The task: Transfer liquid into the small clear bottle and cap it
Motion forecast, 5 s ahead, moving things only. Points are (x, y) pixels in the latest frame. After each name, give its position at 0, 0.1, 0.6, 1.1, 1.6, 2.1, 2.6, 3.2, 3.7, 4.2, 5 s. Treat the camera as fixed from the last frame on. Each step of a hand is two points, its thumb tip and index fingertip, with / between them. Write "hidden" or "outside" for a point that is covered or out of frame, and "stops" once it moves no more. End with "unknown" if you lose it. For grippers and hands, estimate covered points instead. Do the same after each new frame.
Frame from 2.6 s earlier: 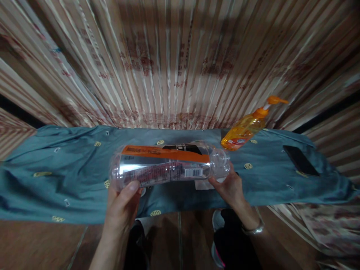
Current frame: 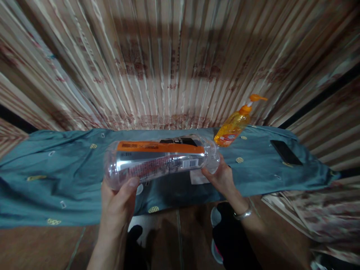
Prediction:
left hand: (141, 173)/(124, 146) (140, 173)/(126, 147) (141, 174)/(124, 148) (141, 174)/(126, 148) (141, 174)/(126, 148) (142, 176)/(130, 153) (142, 177)/(128, 154) (143, 177)/(126, 151) (142, 176)/(124, 149) stops

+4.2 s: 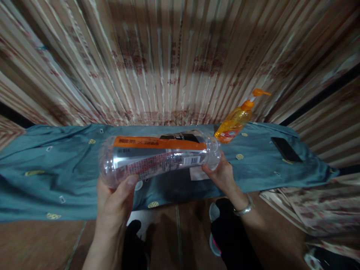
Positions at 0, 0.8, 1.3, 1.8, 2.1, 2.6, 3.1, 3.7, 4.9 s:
left hand: (141, 172)/(122, 143) (141, 172)/(124, 143) (141, 173)/(124, 143) (142, 173)/(129, 150) (142, 174)/(128, 150) (141, 173)/(124, 143) stops

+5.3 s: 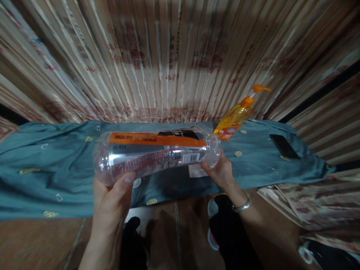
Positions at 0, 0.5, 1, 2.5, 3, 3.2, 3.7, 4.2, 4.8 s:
left hand: (138, 169)/(123, 142) (137, 170)/(127, 147) (137, 171)/(127, 149) (138, 169)/(126, 145) (138, 170)/(125, 146) (138, 171)/(121, 145) (136, 171)/(119, 145) stops

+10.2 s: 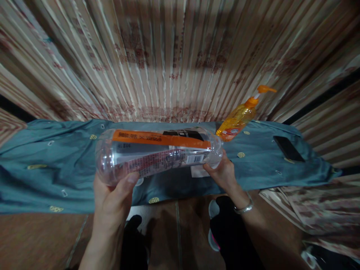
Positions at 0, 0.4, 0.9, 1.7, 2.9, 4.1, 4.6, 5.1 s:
left hand: (142, 170)/(126, 144) (142, 170)/(127, 143) (141, 170)/(127, 145) (140, 170)/(126, 143) (143, 173)/(125, 141) (140, 172)/(119, 143) (140, 172)/(120, 144) (142, 173)/(124, 147)

